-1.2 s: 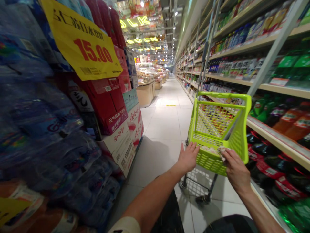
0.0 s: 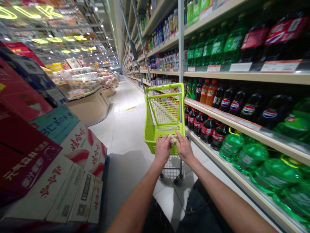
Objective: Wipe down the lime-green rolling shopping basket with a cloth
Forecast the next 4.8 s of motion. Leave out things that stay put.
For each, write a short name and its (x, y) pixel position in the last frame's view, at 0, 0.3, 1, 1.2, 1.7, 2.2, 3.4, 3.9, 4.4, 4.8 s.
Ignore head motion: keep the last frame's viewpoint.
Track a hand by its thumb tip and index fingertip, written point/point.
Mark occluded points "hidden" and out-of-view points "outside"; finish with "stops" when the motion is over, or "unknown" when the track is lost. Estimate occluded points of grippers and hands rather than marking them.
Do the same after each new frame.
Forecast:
lime-green rolling shopping basket: (165, 124) (168, 124) (169, 124) (169, 124) (168, 125) (165, 128) (158, 129) (160, 126) (159, 126) (154, 128)
small whitish cloth: (172, 140) (156, 143) (179, 140) (165, 144) (163, 143) (182, 144) (164, 149) (167, 149) (161, 143) (158, 138)
left hand: (169, 143)/(172, 139) (154, 143)/(157, 138) (179, 144)/(182, 140) (163, 142)/(165, 138) (161, 141)/(163, 139) (182, 143)/(184, 143) (161, 147)/(164, 144) (164, 148)/(165, 146) (159, 146)/(163, 141) (158, 138)/(161, 134)
right hand: (178, 141)/(175, 132) (182, 141)/(180, 131) (181, 142)/(180, 132) (182, 142)/(181, 132) (183, 142)/(184, 132) (185, 141)/(185, 132) (175, 144)/(174, 138) (187, 137)/(183, 130) (179, 143)/(174, 140) (181, 144)/(176, 140)

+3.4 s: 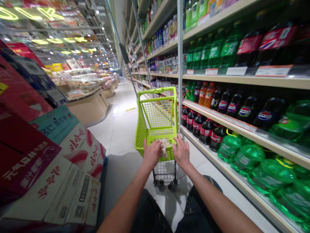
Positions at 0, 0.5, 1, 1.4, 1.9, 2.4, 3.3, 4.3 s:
lime-green rolling shopping basket: (157, 129) (160, 127) (158, 127) (154, 128) (153, 129) (154, 130) (157, 137) (157, 140)
small whitish cloth: (163, 150) (166, 150) (160, 144) (157, 139) (161, 136) (160, 135) (149, 138) (155, 131)
left hand: (160, 148)/(163, 145) (163, 149)/(164, 147) (158, 146)/(162, 142) (157, 138)/(160, 135) (160, 138)/(163, 136) (158, 134)/(159, 135) (143, 136)/(146, 133) (125, 139)/(130, 131)
right hand: (174, 145)/(173, 138) (185, 138)/(182, 131) (177, 143)/(173, 141) (179, 144)/(174, 141) (176, 144)/(172, 144) (176, 143)/(174, 138) (186, 140)/(183, 136) (158, 132)/(153, 128)

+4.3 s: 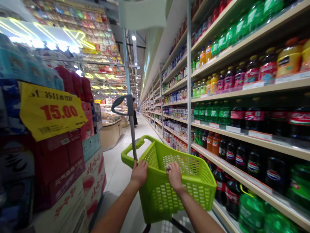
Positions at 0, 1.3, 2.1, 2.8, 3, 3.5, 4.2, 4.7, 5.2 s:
small whitish cloth: (168, 168) (173, 174) (203, 179) (199, 179) (181, 175) (141, 165) (178, 175) (188, 177) (191, 178)
left hand: (144, 170)/(148, 163) (150, 183)/(152, 168) (146, 183)/(150, 169) (151, 182)/(153, 168) (144, 180)/(147, 166) (131, 177)/(137, 162) (137, 177)/(137, 161) (153, 185)/(155, 168) (163, 189)/(164, 172)
right hand: (170, 169)/(166, 165) (177, 183)/(170, 176) (206, 185)/(200, 178) (204, 191)/(196, 178) (186, 186)/(181, 173) (145, 173)/(138, 166) (181, 185)/(173, 173) (191, 189)/(183, 176) (199, 192)/(189, 178)

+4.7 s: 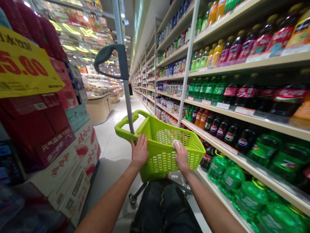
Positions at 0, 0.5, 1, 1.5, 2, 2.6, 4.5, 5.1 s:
small whitish cloth: (176, 144) (178, 145) (188, 146) (197, 148) (199, 151) (187, 161) (161, 155) (160, 143)
left hand: (145, 150)/(147, 137) (154, 153)/(155, 140) (157, 154)/(157, 141) (163, 158)/(165, 145) (171, 166)/(174, 154) (168, 167)/(171, 156) unknown
right hand: (178, 153)/(172, 144) (184, 154)/(177, 145) (193, 155)/(187, 146) (200, 157)/(195, 148) (202, 164)/(197, 154) (192, 168)/(184, 160) (165, 161)/(160, 152) (164, 154)/(157, 149)

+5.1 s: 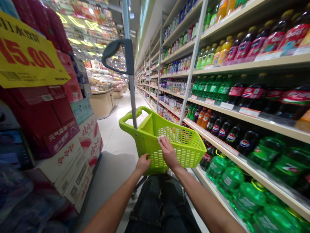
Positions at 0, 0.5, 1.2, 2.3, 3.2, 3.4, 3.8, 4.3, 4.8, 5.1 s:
lime-green rolling shopping basket: (165, 140) (165, 141) (166, 140) (165, 142) (165, 139) (165, 140) (165, 140) (165, 140) (168, 144) (169, 144)
small whitish cloth: (161, 140) (154, 149) (134, 135) (157, 148) (178, 146) (181, 156) (188, 159) (199, 156) (201, 149) (172, 140)
left hand: (149, 160)/(150, 156) (143, 157)/(145, 148) (132, 161)/(132, 149) (144, 159)/(146, 147) unknown
right hand: (164, 151)/(158, 145) (157, 153)/(150, 147) (139, 146)/(132, 140) (161, 153)/(154, 147) (181, 157)/(176, 149) (185, 162)/(179, 154) (193, 163)/(186, 155) (203, 163)/(198, 155) (199, 150)/(196, 144) (175, 148)/(170, 141)

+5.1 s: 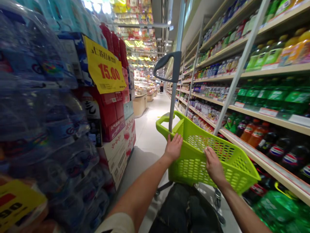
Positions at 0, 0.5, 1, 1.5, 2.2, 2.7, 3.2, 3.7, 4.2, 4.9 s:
lime-green rolling shopping basket: (204, 154) (203, 155) (201, 155) (194, 154) (197, 157) (201, 154) (201, 155) (201, 156) (201, 151) (199, 151)
small whitish cloth: (207, 150) (183, 140) (175, 132) (171, 95) (168, 116) (170, 143) (169, 150) (176, 135) (184, 137) (204, 148)
left hand: (180, 148)/(183, 138) (177, 146)/(180, 137) (160, 135)/(163, 125) (159, 137)/(164, 126) (158, 138)/(164, 126) (159, 138)/(164, 126) (159, 139)/(164, 127) (159, 140)/(164, 127) (173, 144)/(179, 133) (181, 150)/(184, 139)
right hand: (211, 160)/(205, 151) (187, 145)/(183, 138) (177, 137)/(174, 130) (174, 106)/(168, 101) (171, 122)/(164, 119) (168, 154)/(164, 152) (171, 155)/(165, 152) (183, 143)/(178, 135) (187, 146)/(182, 137) (204, 158)/(199, 146)

